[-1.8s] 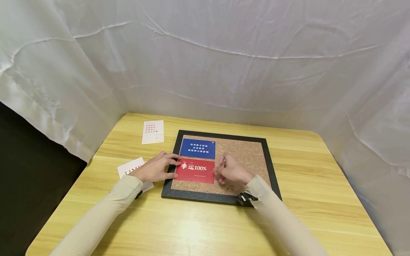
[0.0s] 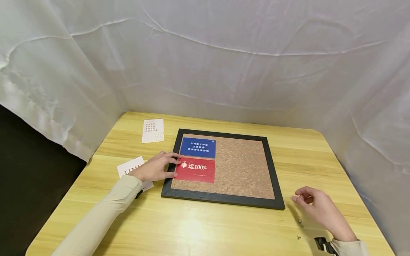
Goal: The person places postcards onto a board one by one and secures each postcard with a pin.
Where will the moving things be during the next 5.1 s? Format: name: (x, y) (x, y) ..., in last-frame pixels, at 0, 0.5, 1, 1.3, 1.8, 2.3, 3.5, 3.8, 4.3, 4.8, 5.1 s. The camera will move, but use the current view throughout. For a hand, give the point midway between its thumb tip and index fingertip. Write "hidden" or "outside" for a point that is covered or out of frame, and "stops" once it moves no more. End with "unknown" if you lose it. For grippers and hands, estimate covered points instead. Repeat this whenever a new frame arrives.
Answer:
small metal pushpin: (299, 221) (299, 221) (298, 220) (297, 219) (295, 212) (293, 202) (277, 178) (271, 172) (262, 164) (255, 157) (249, 155)
right hand: (294, 197) (296, 210) (297, 218) (297, 218) (296, 213) (295, 203) (278, 180) (273, 174) (264, 166) (256, 161) (250, 157)

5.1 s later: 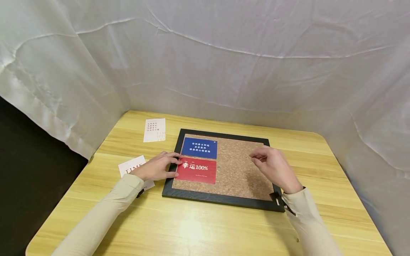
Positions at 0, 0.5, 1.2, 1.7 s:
small metal pushpin: (250, 156) (241, 153) (229, 152) hidden
right hand: (252, 159) (242, 155) (231, 154) unknown

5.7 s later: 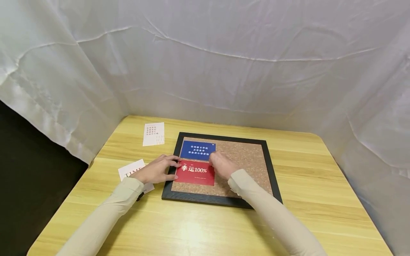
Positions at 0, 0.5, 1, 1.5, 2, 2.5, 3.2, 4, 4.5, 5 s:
right hand: (214, 167) (218, 167) (218, 167) (217, 168) (215, 168) (218, 168) (251, 155) (275, 164) (273, 169) (273, 170)

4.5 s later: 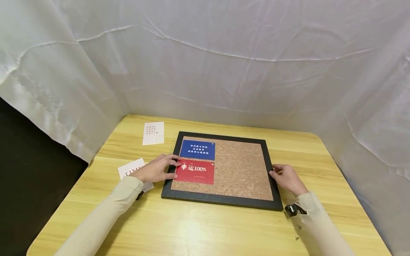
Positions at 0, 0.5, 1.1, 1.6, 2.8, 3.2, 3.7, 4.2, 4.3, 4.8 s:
white "TIME WILL TELL" postcard: (135, 175) (135, 175) (135, 175) (135, 175) (135, 178) (136, 177) (134, 172) (132, 170) (131, 169) (132, 164)
left hand: (180, 170) (180, 170) (162, 153) (145, 150) (132, 169) (131, 171) (130, 165) (122, 161) (120, 161) (125, 156)

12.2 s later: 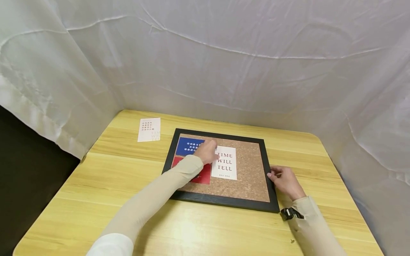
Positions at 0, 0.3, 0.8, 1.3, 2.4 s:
left hand: (219, 153) (219, 155) (217, 161) stops
right hand: (270, 171) (270, 171) (270, 171) (270, 171) (286, 182)

